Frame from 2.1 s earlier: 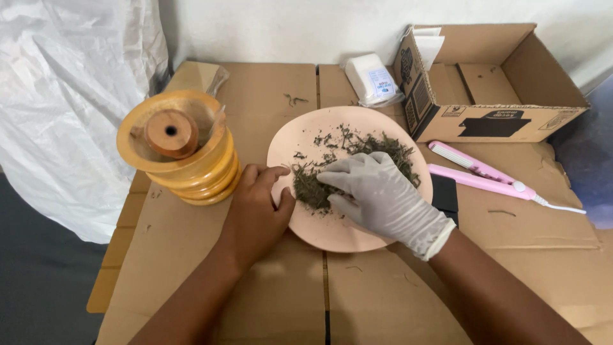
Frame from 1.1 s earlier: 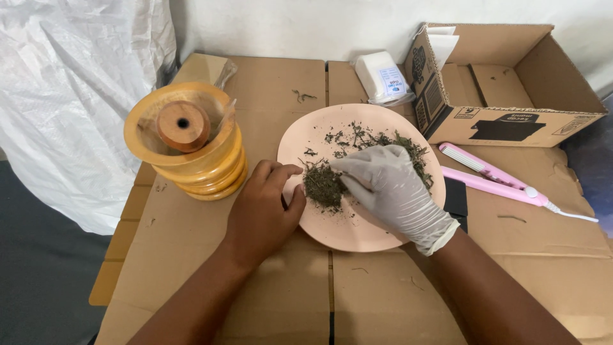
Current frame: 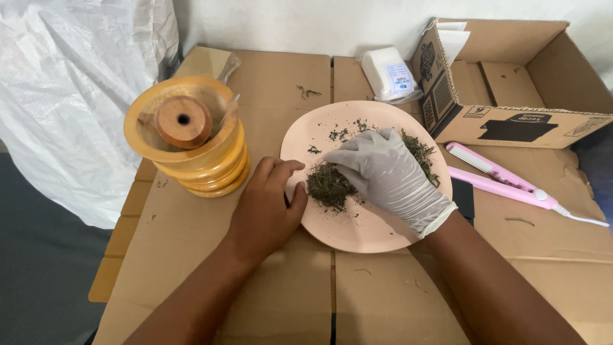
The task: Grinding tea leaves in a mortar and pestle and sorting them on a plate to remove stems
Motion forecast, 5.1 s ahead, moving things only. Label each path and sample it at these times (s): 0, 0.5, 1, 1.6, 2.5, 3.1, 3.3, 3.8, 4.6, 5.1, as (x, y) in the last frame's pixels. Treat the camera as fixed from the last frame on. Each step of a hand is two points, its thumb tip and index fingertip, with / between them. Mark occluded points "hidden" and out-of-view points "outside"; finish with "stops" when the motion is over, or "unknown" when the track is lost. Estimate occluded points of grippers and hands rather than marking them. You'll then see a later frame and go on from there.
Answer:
pink plate: (365, 176) (366, 176) (361, 176) (352, 170) (347, 162) (352, 162) stops
small heap of crushed tea leaves: (329, 186) (326, 188) (325, 189) (334, 190) (355, 190) stops
left hand: (299, 185)/(303, 166) (292, 183)/(298, 161) (290, 192)/(297, 164) (292, 187)/(298, 177) (299, 191)/(301, 180) (298, 188)/(301, 177) (280, 183)/(286, 170) (320, 191)/(328, 176) (351, 184)/(352, 151) (343, 177)/(347, 164)
right hand: (338, 167)/(327, 160) (340, 194)/(330, 192) (343, 178)/(335, 174) (357, 176)/(347, 172) (366, 181)/(361, 177) (366, 188)/(368, 184) (365, 180)/(367, 178) (371, 170)/(357, 160) (366, 167)/(356, 158) (370, 169)/(355, 155)

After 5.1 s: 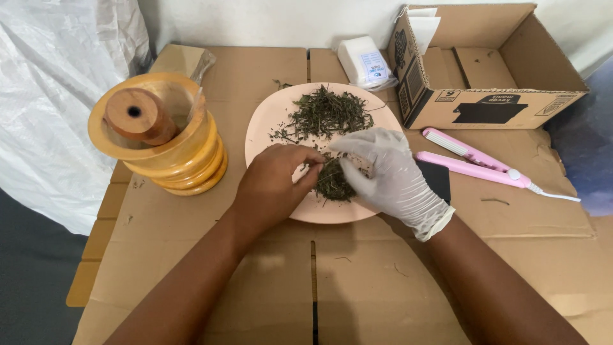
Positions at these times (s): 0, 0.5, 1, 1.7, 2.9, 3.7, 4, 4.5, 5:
thin tea stem: (324, 160) (326, 157) (328, 155) (326, 151) (329, 152) (331, 153) (346, 133) hidden hidden
left hand: (318, 168)/(322, 155) (316, 163)/(319, 157) (315, 157)/(322, 152) (316, 148)/(319, 149) (318, 153)/(320, 151) (318, 153)/(322, 149) (310, 145)/(306, 125) (306, 152)/(310, 139) (303, 155)/(311, 145)
right hand: (344, 158)/(328, 145) (335, 164)/(326, 134) (339, 157)/(332, 151) (335, 167)/(328, 149) (340, 151)/(334, 135) (340, 156)/(336, 152) (353, 133)/(348, 132) (340, 98)/(339, 92) (338, 171)/(320, 168)

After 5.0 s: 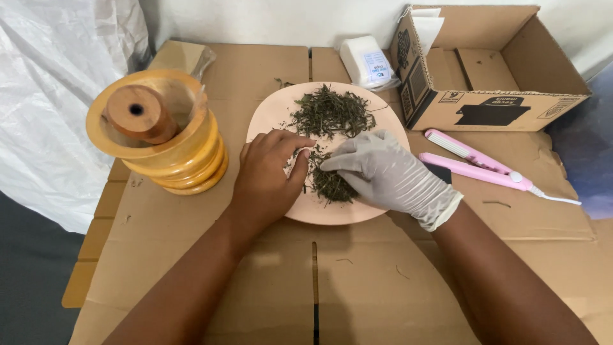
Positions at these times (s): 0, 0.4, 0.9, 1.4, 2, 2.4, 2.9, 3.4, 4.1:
thin tea stem: hidden hidden (326, 157) (326, 154) (329, 152) (341, 136) hidden hidden hidden
left hand: (305, 155)/(313, 146) (306, 157)/(315, 148) (316, 165)/(320, 159) (315, 167)/(326, 152) (316, 164)/(320, 155) (315, 163)/(318, 156) (314, 161)/(316, 156) (311, 156)/(317, 148) (309, 153)/(314, 147)
right hand: (340, 173)/(322, 169) (333, 170)/(333, 167) (338, 162)/(336, 159) (340, 154)/(333, 149) (341, 146)/(338, 148) (344, 131)/(339, 142) (336, 105)/(337, 112) (336, 154)/(319, 138) (341, 146)/(339, 145)

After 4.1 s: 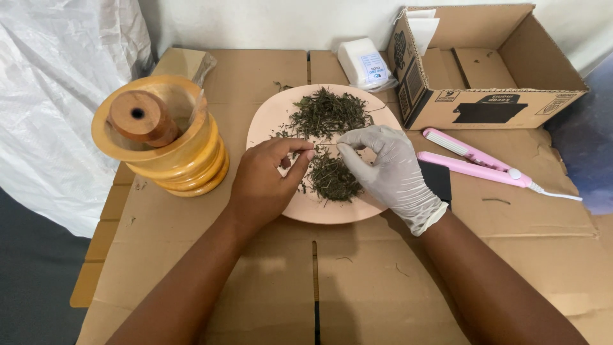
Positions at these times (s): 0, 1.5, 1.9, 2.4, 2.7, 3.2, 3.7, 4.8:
left hand: (307, 154)/(312, 147) (294, 149)/(294, 128) (290, 146)/(290, 126) (297, 153)/(301, 136) (304, 160)/(310, 145) (313, 166)/(314, 156) (310, 165)/(313, 156) (306, 163)/(312, 154)
right hand: (338, 147)/(337, 145) (345, 134)/(326, 126) (346, 147)/(331, 141) (326, 169)/(321, 163) (332, 150)/(325, 149) (335, 145)/(325, 133) (332, 130)/(323, 123) (332, 165)/(320, 156)

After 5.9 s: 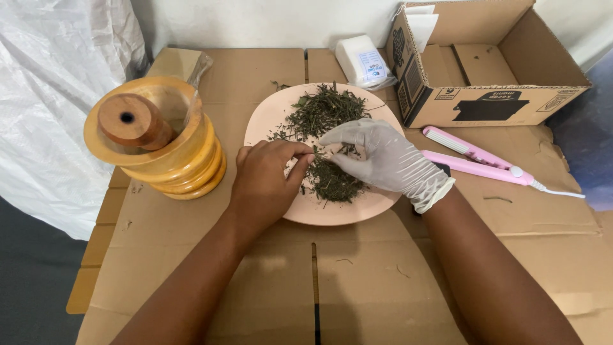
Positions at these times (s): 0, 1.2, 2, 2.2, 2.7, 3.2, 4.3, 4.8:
thin tea stem: (318, 152) (319, 145) (334, 111) hidden hidden hidden hidden hidden
right hand: (332, 158)/(320, 148) (325, 149)/(318, 142) (338, 115)/(334, 110) (337, 120)/(335, 115) (327, 161)/(319, 156) (344, 148)/(334, 148) (338, 133)/(330, 124) (338, 135)/(340, 133)

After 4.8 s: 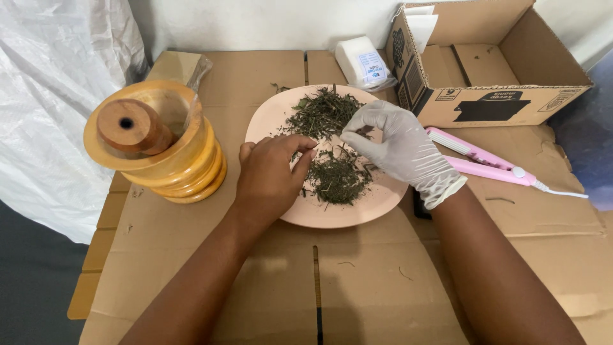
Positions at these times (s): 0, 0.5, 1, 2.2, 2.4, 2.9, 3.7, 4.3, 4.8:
thin tea stem: hidden hidden (321, 142) (323, 144) (321, 143) (320, 144) (318, 140) (333, 116) hidden
right hand: (339, 137)/(341, 135) (355, 129)/(359, 127) (329, 145)/(325, 136) (350, 153)/(350, 154) (331, 147)/(323, 136) (323, 136)/(317, 133) (323, 144)/(318, 131) (339, 122)/(334, 114) (363, 168)/(368, 154)

